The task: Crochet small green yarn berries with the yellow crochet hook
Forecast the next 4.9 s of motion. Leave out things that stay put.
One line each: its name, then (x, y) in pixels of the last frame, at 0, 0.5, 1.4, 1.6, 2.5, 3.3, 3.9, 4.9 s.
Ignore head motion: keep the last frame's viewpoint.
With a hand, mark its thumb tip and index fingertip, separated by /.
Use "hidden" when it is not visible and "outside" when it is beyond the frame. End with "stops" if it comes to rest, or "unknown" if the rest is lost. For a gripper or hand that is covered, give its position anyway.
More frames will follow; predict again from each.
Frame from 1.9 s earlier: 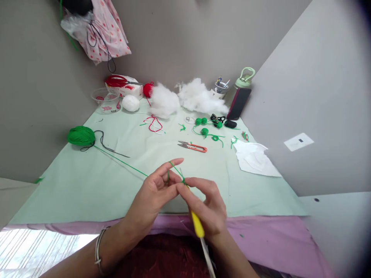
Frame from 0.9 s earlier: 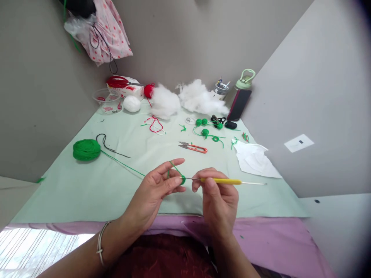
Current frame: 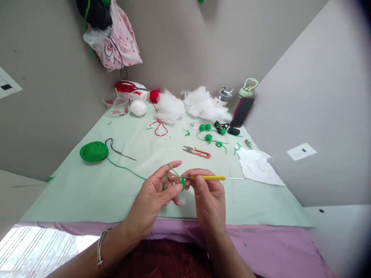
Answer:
yellow crochet hook: (209, 178) (195, 179) (162, 245) (176, 237) (214, 209) (208, 192) (212, 193) (221, 189)
green yarn ball: (94, 152) (94, 152) (94, 152) (87, 155) (162, 120) stops
small green crochet piece: (183, 184) (163, 186) (129, 245) (136, 238) (176, 196) (178, 181) (176, 182) (177, 187)
left hand: (186, 182)/(183, 163) (168, 179)/(169, 164) (130, 229)/(135, 225) (140, 221)/(143, 219) (183, 185)/(180, 186) (182, 182)/(176, 161) (176, 180)/(173, 160) (177, 181)/(176, 163)
right hand: (196, 175)/(188, 175) (180, 175)/(173, 174) (101, 159)/(92, 144) (91, 162)/(78, 150) (189, 195)/(183, 189) (185, 183)/(179, 181) (190, 182)/(179, 178) (202, 184)/(188, 187)

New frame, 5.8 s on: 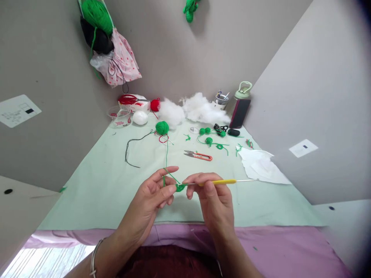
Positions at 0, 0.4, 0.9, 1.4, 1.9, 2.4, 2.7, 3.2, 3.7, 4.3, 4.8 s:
yellow crochet hook: (219, 182) (220, 185) (196, 229) (219, 192) (214, 181) (209, 175) (208, 176) stops
left hand: (179, 181)/(179, 169) (178, 183)/(178, 169) (183, 185)/(181, 170) (183, 185)/(182, 171) (180, 185)/(181, 178) stops
right hand: (208, 180)/(195, 184) (206, 183)/(193, 188) (187, 200)/(176, 194) (198, 187)/(186, 187) (206, 178)/(197, 185) (203, 172)/(195, 177) (202, 172)/(194, 177) stops

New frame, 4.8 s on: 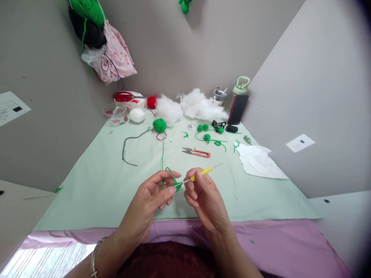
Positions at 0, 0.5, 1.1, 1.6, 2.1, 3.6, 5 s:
yellow crochet hook: (202, 174) (204, 176) (205, 183) (210, 179) (214, 180) (217, 194) (211, 175)
left hand: (179, 184)/(180, 176) (180, 184)/(180, 175) (178, 182)/(176, 166) (180, 182)/(175, 162) (177, 183)/(174, 163) (178, 179)/(180, 168) (179, 186)/(180, 169)
right hand: (196, 170)/(189, 176) (194, 174)/(186, 177) (187, 181)/(181, 179) (194, 177)/(188, 178) (199, 178)/(188, 182) (195, 187)/(187, 185) (201, 176)/(191, 182)

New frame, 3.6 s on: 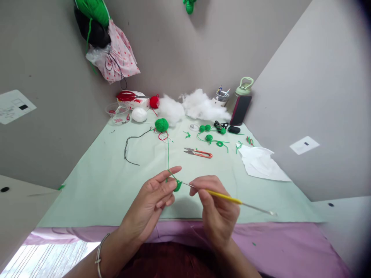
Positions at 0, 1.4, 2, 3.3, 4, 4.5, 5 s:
yellow crochet hook: (220, 195) (214, 176) (219, 209) (208, 216) (215, 182) (201, 175) (200, 174)
right hand: (198, 188)/(190, 185) (205, 176)/(194, 183) (194, 198)/(182, 195) (189, 194)/(181, 189) (202, 180)/(195, 182) (194, 174)/(189, 175) (192, 173)/(186, 174)

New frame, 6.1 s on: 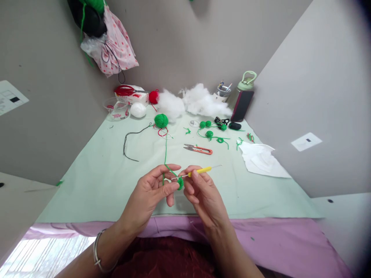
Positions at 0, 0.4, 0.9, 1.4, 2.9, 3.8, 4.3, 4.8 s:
yellow crochet hook: (200, 171) (200, 172) (200, 172) (199, 172) (202, 184) (202, 186) (210, 179) (210, 188)
left hand: (182, 180)/(181, 170) (180, 180)/(180, 169) (180, 180)/(181, 169) (180, 180)/(181, 170) (177, 174)/(177, 161) (179, 176)/(179, 162) (178, 179)/(173, 156) (181, 182)/(176, 160)
right hand: (193, 169)/(186, 171) (192, 170)/(186, 173) (191, 169)/(185, 172) (191, 171)/(185, 173) (182, 180)/(183, 176) (183, 179)/(181, 175) (192, 173)/(185, 175) (185, 181)/(179, 177)

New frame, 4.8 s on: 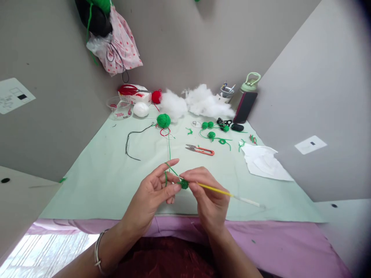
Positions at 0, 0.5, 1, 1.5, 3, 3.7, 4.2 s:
yellow crochet hook: (213, 189) (216, 179) (218, 206) (218, 210) (212, 181) (207, 176) (211, 182)
left hand: (184, 182)/(178, 160) (182, 178)/(181, 162) (179, 178)/(176, 158) (181, 178)/(182, 165) (184, 178)/(183, 164) (182, 178)/(180, 162) (180, 175)/(180, 161)
right hand: (188, 181)/(182, 177) (197, 176)/(191, 177) (191, 193)/(182, 189) (191, 191)/(182, 186) (195, 175)/(187, 176) (191, 173)/(186, 173) (191, 176)/(185, 174)

